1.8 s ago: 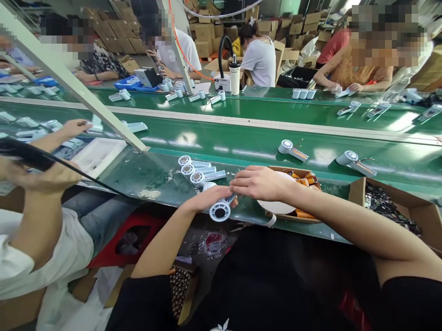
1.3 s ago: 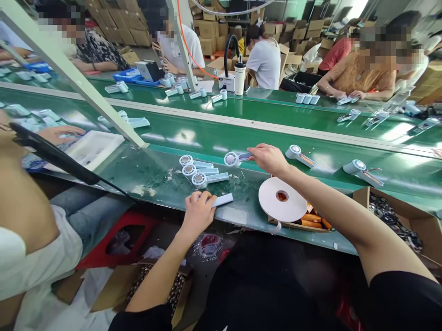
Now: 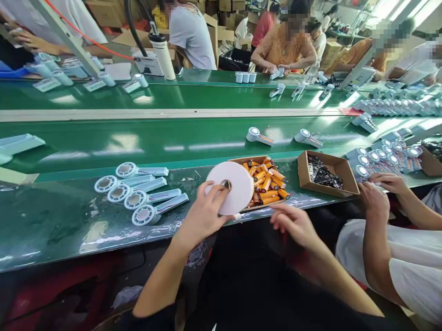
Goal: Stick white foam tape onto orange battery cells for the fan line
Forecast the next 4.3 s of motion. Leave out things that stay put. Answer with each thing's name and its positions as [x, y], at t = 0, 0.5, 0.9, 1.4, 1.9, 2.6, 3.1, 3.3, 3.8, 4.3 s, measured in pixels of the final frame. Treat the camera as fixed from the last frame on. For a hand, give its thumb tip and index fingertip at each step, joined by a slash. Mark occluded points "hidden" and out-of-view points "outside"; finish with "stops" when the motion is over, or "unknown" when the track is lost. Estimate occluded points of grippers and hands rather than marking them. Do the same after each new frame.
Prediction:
white foam tape roll: [229, 188] [181, 201] [225, 197] [227, 198] [241, 209] [250, 186] stops
light blue fan housing: [155, 211] [155, 211] [155, 211] [155, 211] [155, 211] [155, 211] [189, 179] [215, 139] [224, 148] [226, 148]
orange battery cell: hidden hidden [304, 178] [285, 194] [299, 196] [319, 206] [321, 204] [307, 165] [234, 139] [232, 146]
left hand: [231, 213]/[234, 190] [191, 222]/[185, 204] [218, 217]/[229, 202] [217, 218]/[234, 203] [260, 224]/[252, 207] [200, 207]/[198, 197] [177, 190]/[193, 181] [207, 147]/[213, 147] [223, 144]/[222, 146] [228, 139]/[226, 143]
right hand: [274, 215]/[267, 205] [267, 195]/[257, 189] [302, 169]/[285, 163] [273, 202]/[268, 198] [287, 195]/[281, 187] [312, 203]/[305, 191] [316, 207]/[318, 197] [302, 172]/[313, 168] [231, 143]/[231, 136] [230, 151]/[228, 145]

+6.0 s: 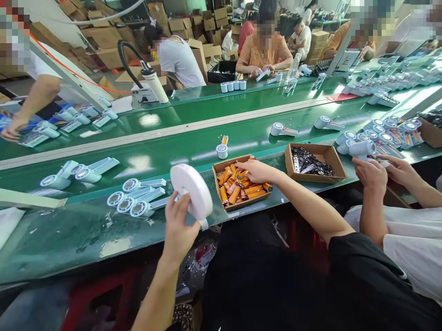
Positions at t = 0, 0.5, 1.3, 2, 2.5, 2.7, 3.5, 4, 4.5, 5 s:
white foam tape roll: hidden [204, 196] [217, 192] [236, 177] [236, 177] [236, 177] [236, 177] [237, 176] [190, 178] [196, 186]
light blue fan housing: [147, 207] [147, 207] [147, 207] [152, 206] [210, 145] [216, 147] [219, 145] [241, 135] stops
orange battery cell: hidden [247, 170] [255, 177] [314, 210] [257, 146] [229, 136] [224, 147] [248, 137] stops
right hand: [247, 173]/[235, 163] [243, 175]/[239, 160] [254, 182]/[261, 168] [307, 208]/[317, 196] [254, 153]/[260, 137] [226, 139]/[225, 127] [223, 153]/[224, 149] [278, 176]/[274, 177] [228, 234]/[232, 236] [243, 171]/[237, 170]

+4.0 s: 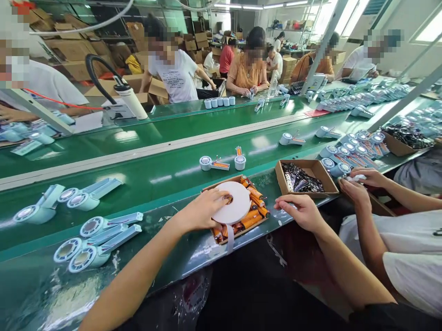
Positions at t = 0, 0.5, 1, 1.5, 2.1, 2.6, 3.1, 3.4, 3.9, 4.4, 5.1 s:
white foam tape roll: [230, 201] [174, 215] [182, 224] [205, 220] [213, 219] [234, 208] stops
light blue fan housing: [96, 253] [96, 253] [96, 253] [96, 253] [96, 253] [96, 253] [146, 224] [203, 169] [209, 169] [212, 169] [217, 167]
orange battery cell: hidden hidden [234, 196] [238, 217] [257, 205] [298, 196] [317, 198] [230, 156] [218, 162] [222, 168] [222, 168]
left hand: [221, 220]/[233, 200] [187, 237]/[182, 226] [189, 244]/[189, 229] [195, 244]/[211, 225] [225, 240]/[222, 220] [195, 223]/[193, 207] [146, 228]/[155, 218] [201, 171]/[206, 172] [210, 173]/[210, 174] [214, 163]/[214, 163] [216, 160]/[216, 160]
right hand: [278, 203]/[273, 202] [227, 286]/[232, 285] [236, 196]/[230, 195] [242, 214]/[234, 207] [251, 206]/[250, 194] [294, 200]/[309, 188] [311, 200]/[328, 189] [229, 157]/[228, 146] [218, 165]/[215, 158] [223, 172]/[221, 167] [220, 170]/[216, 170]

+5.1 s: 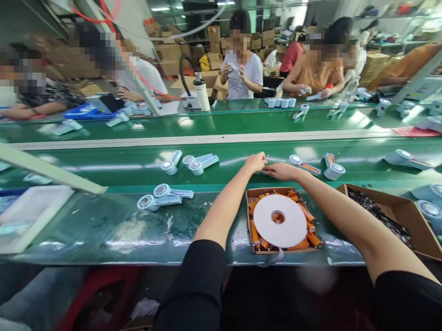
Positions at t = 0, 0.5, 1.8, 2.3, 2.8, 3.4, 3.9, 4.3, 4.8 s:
white foam tape roll: [280, 220] [280, 220] [280, 220] [280, 220] [280, 220] [280, 220] [270, 212] [197, 203] [243, 220]
light blue fan housing: [263, 169] [266, 173] [273, 170] [276, 169] [279, 168] [284, 167] [323, 167] stops
light blue fan housing: [171, 165] [171, 165] [171, 165] [171, 165] [191, 165] [225, 189] [246, 199] stops
light blue fan housing: [202, 165] [202, 165] [168, 223] [191, 240] [208, 231] stops
light blue fan housing: [192, 160] [192, 160] [171, 212] [194, 223] [212, 214] stops
orange battery cell: [268, 172] [275, 177] [280, 175] [283, 174] [287, 173] [292, 170] [334, 174] stops
left hand: [263, 162]/[263, 161] [239, 164]/[231, 151] [184, 224]/[179, 208] [217, 223]/[209, 205] [198, 167]/[190, 164] [230, 189]/[229, 183] [266, 243]/[275, 219] [224, 230]/[208, 203] [238, 245]/[248, 229]
right hand: [265, 173]/[260, 172] [276, 172]/[270, 171] [280, 177]/[278, 171] unknown

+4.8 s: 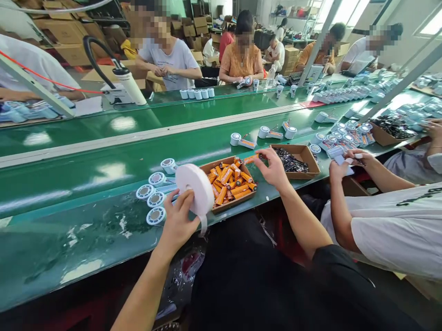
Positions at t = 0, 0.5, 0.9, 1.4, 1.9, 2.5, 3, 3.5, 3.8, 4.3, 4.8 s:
white foam tape roll: [195, 188] [208, 188] [211, 186] [224, 202] [236, 205] [222, 182] [222, 182] [222, 182] [222, 182] [222, 182] [218, 171]
light blue fan housing: [171, 166] [171, 166] [171, 166] [171, 166] [171, 166] [187, 162] [200, 145] [203, 147] [205, 144] [215, 134] [227, 139]
orange battery cell: [251, 159] [249, 187] [258, 182] [290, 164] [261, 170] [278, 172] [236, 124] [211, 137] [213, 143] [224, 129] [234, 137]
left hand: [196, 210]/[198, 193] [197, 211]/[215, 193] [207, 219]/[220, 191] [237, 216]/[234, 196] [242, 229]/[247, 211] [182, 169]/[192, 167] [201, 150]/[202, 149] [206, 154]/[207, 154] [208, 146]/[208, 147] [214, 150]/[215, 149] [217, 191]/[221, 173]
right hand: [253, 161]/[253, 156] [232, 189]/[233, 182] [236, 195]/[236, 180] [280, 169]/[283, 162] [271, 168]/[276, 161] [283, 177]/[289, 168] [241, 139]/[250, 124] [212, 146]/[211, 140] [215, 153]/[214, 150] [219, 141]/[217, 140] [265, 181]/[258, 175]

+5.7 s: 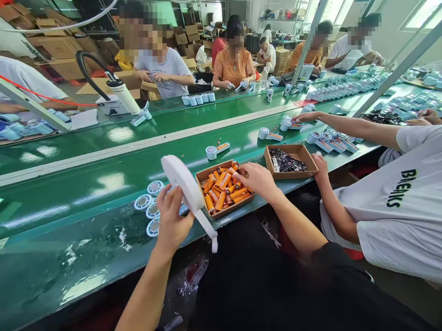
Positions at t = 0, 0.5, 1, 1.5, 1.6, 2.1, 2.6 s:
white foam tape roll: [211, 191] [209, 199] [214, 203] [213, 202] [215, 205] [230, 198] [230, 199]
orange battery cell: [233, 172] [242, 177] [235, 188] [242, 192] [248, 184] [265, 173] [286, 189]
right hand: [230, 182]/[235, 180] [248, 175]/[248, 167] [241, 196]/[244, 190] [239, 200]/[239, 194] [244, 190]/[243, 183] [267, 174]/[272, 161] [281, 191]/[293, 192]

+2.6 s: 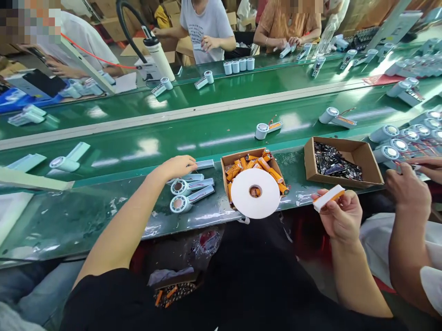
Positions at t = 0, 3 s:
light blue fan housing: [191, 165] [254, 139]
orange battery cell: [329, 199] [265, 138]
right hand: [327, 203]/[342, 207] [290, 186]/[285, 181]

